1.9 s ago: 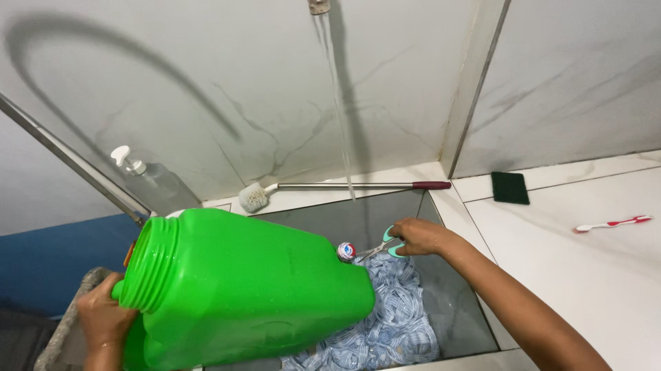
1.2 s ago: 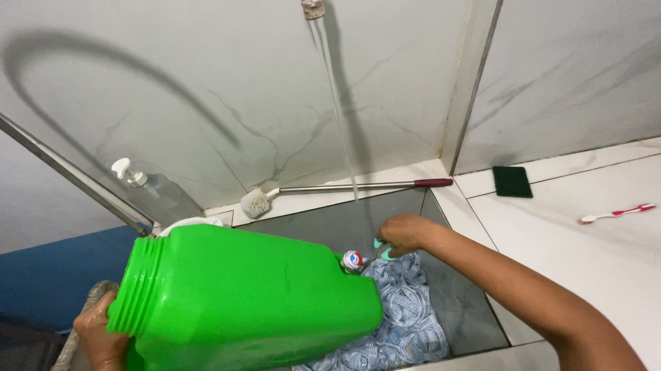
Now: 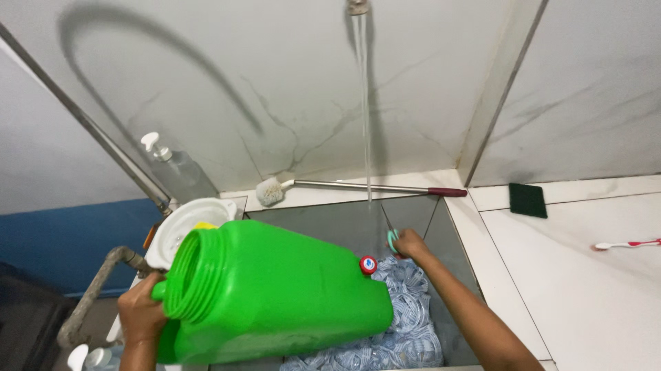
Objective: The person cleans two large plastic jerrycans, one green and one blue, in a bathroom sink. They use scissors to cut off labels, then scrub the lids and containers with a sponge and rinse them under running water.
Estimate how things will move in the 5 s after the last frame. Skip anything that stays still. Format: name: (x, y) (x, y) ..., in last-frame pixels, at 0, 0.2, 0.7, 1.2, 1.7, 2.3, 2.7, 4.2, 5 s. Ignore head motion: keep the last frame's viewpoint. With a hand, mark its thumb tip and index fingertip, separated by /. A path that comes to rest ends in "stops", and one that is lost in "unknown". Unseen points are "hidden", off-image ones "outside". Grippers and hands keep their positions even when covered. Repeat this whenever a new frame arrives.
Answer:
green plastic jerrycan: (274, 294) (264, 293) (272, 287) (305, 294) (330, 290) (356, 279) (369, 274) (281, 281) (351, 288)
teal-handled scissors: (391, 234) (407, 235) (493, 253) stops
left hand: (178, 282)/(165, 281) (159, 283)/(152, 286) (183, 294)/(172, 283) (214, 315)/(206, 316) (299, 285)/(287, 275) (350, 260)/(340, 246) (376, 239)/(368, 228) (242, 254)/(228, 266) (340, 261)/(325, 253)
right hand: (388, 242)/(394, 247) (408, 242)/(409, 248) (397, 244)/(394, 230) (352, 248)/(362, 249) (373, 212)/(369, 214) (371, 193)/(367, 203) (367, 192)/(362, 199) (366, 273)/(361, 257) (372, 199)/(369, 208)

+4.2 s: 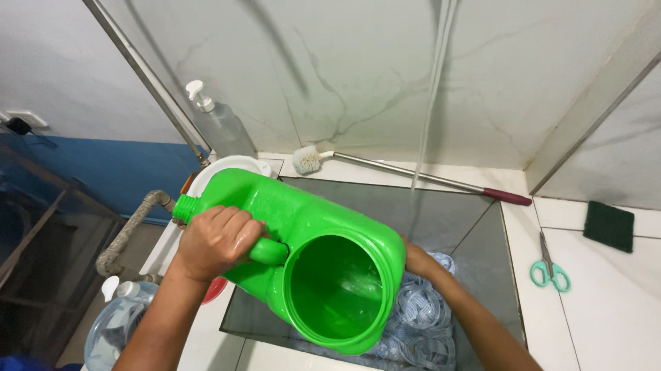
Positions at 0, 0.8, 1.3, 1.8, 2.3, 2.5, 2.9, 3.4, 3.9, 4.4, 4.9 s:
green plastic jerrycan: (299, 258) (375, 271) (399, 271) (392, 276) (371, 269) (376, 262) (407, 264) (419, 277) (395, 266) stops
red and white toothbrush: outside outside outside outside outside outside outside outside outside outside (405, 321)
left hand: (263, 222)/(247, 233) (368, 240)/(354, 229) (411, 229)/(401, 212) (389, 240)/(382, 224) (364, 238)/(350, 229) (373, 236)/(358, 228) (425, 224)/(424, 204) (434, 253)/(423, 237) (411, 250)/(408, 249) (409, 257)/(405, 260) (421, 244)/(417, 252)
right hand: (394, 255)/(392, 238) (415, 181)/(409, 190) (412, 169)/(407, 176) (408, 226)/(411, 230) (415, 185)/(419, 188) (419, 178)/(416, 183) (412, 166)/(403, 172) (429, 178)/(423, 181) (584, 256)/(607, 250) outside (424, 320)/(406, 291)

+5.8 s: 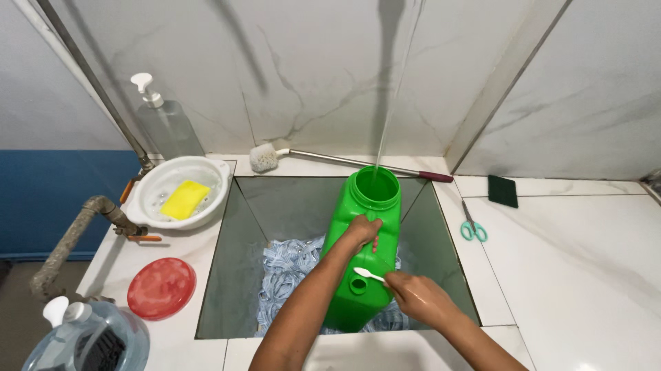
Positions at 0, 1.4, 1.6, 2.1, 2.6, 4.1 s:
green plastic jerrycan: (362, 250) (369, 242) (364, 232) (332, 225) (299, 212) (401, 202)
red and white toothbrush: (390, 283) (521, 252) stops
left hand: (380, 220)/(378, 229) (375, 201)/(367, 203) (373, 206)/(364, 208) (271, 214)/(280, 219) (167, 227)/(192, 222) (516, 143)/(491, 108)
right hand: (388, 286)/(392, 285) (368, 157)/(361, 164) (374, 209)/(375, 176) (343, 202)/(339, 167) (360, 124)/(370, 117) (416, 202)/(416, 197)

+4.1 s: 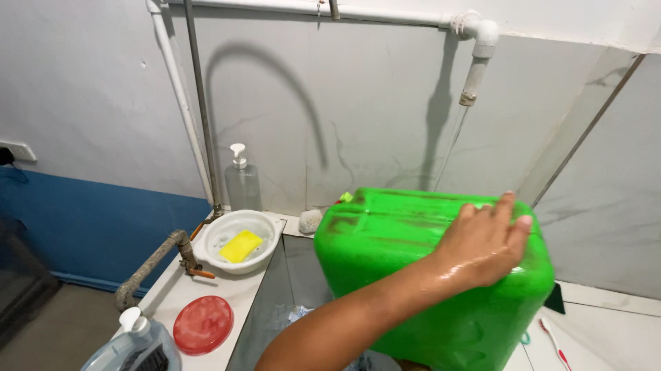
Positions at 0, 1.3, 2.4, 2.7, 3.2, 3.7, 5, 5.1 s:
green plastic jerrycan: (429, 273) (392, 299) (332, 286) (339, 278) (360, 271) (346, 273) (379, 301) (369, 304)
dark green scouring pad: (556, 299) (556, 299) (426, 292) (429, 288) (434, 283) (438, 278) (502, 279) (502, 279)
left hand: (522, 225)/(502, 197) (398, 258)/(401, 248) (266, 281)/(269, 249) (275, 269)/(273, 247) (292, 260)/(293, 239) (294, 254)/(295, 234) (382, 280)/(379, 284) (357, 279)/(357, 280)
right hand: (445, 277)/(445, 273) (394, 234)/(390, 238) (430, 284)/(416, 276) (402, 290)/(368, 297) (431, 270)/(405, 272) (445, 275)/(425, 274) (392, 289)/(383, 255) (378, 280)/(379, 252)

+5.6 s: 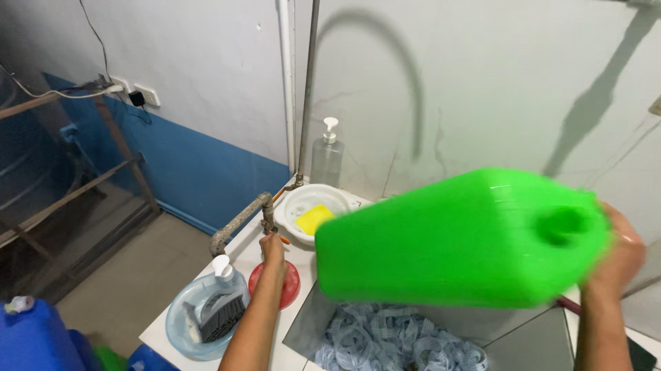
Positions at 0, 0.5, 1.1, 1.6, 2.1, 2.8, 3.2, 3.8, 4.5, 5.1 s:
green plastic jerrycan: (465, 242) (503, 287) (542, 312) (559, 319) (526, 316) (527, 283) (560, 305) outside outside outside
orange valve handle: (281, 239) hidden hidden hidden (295, 241) stops
left hand: (277, 234)/(284, 235) (289, 223)/(288, 225) (274, 209)/(276, 208) (285, 220)/(275, 204) (427, 286)/(399, 233) (364, 223)/(361, 222) (394, 245)/(402, 246) outside outside outside
right hand: (574, 229)/(583, 212) (484, 304)/(480, 292) (475, 327)/(472, 315) (477, 329)/(472, 318) (478, 330)/(470, 319) (516, 343)/(503, 331) outside/(547, 370) outside unknown

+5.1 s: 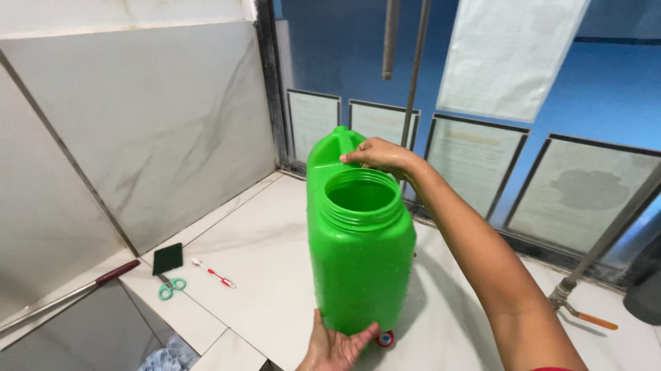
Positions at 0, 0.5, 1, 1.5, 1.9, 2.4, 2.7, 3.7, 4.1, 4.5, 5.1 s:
green plastic jerrycan: (359, 237) (364, 237) (368, 237) (374, 235) (368, 223) (368, 223) hidden hidden hidden hidden hidden
large red lid: outside outside outside outside outside outside outside outside outside (11, 370) outside
left hand: (316, 303)/(363, 307) (358, 331)/(305, 294) (360, 326)/(318, 290) (362, 323)/(324, 288) (330, 328)/(297, 298) (126, 369)/(131, 356) outside outside/(28, 346) outside/(6, 351) outside/(9, 353) outside
right hand: (339, 159)/(356, 169) (401, 239)/(393, 242) (388, 227)/(382, 227) (397, 247)/(395, 237) (398, 272)/(400, 265) (244, 336)/(241, 341) (154, 361)/(152, 369) outside outside outside (40, 343)/(16, 345)

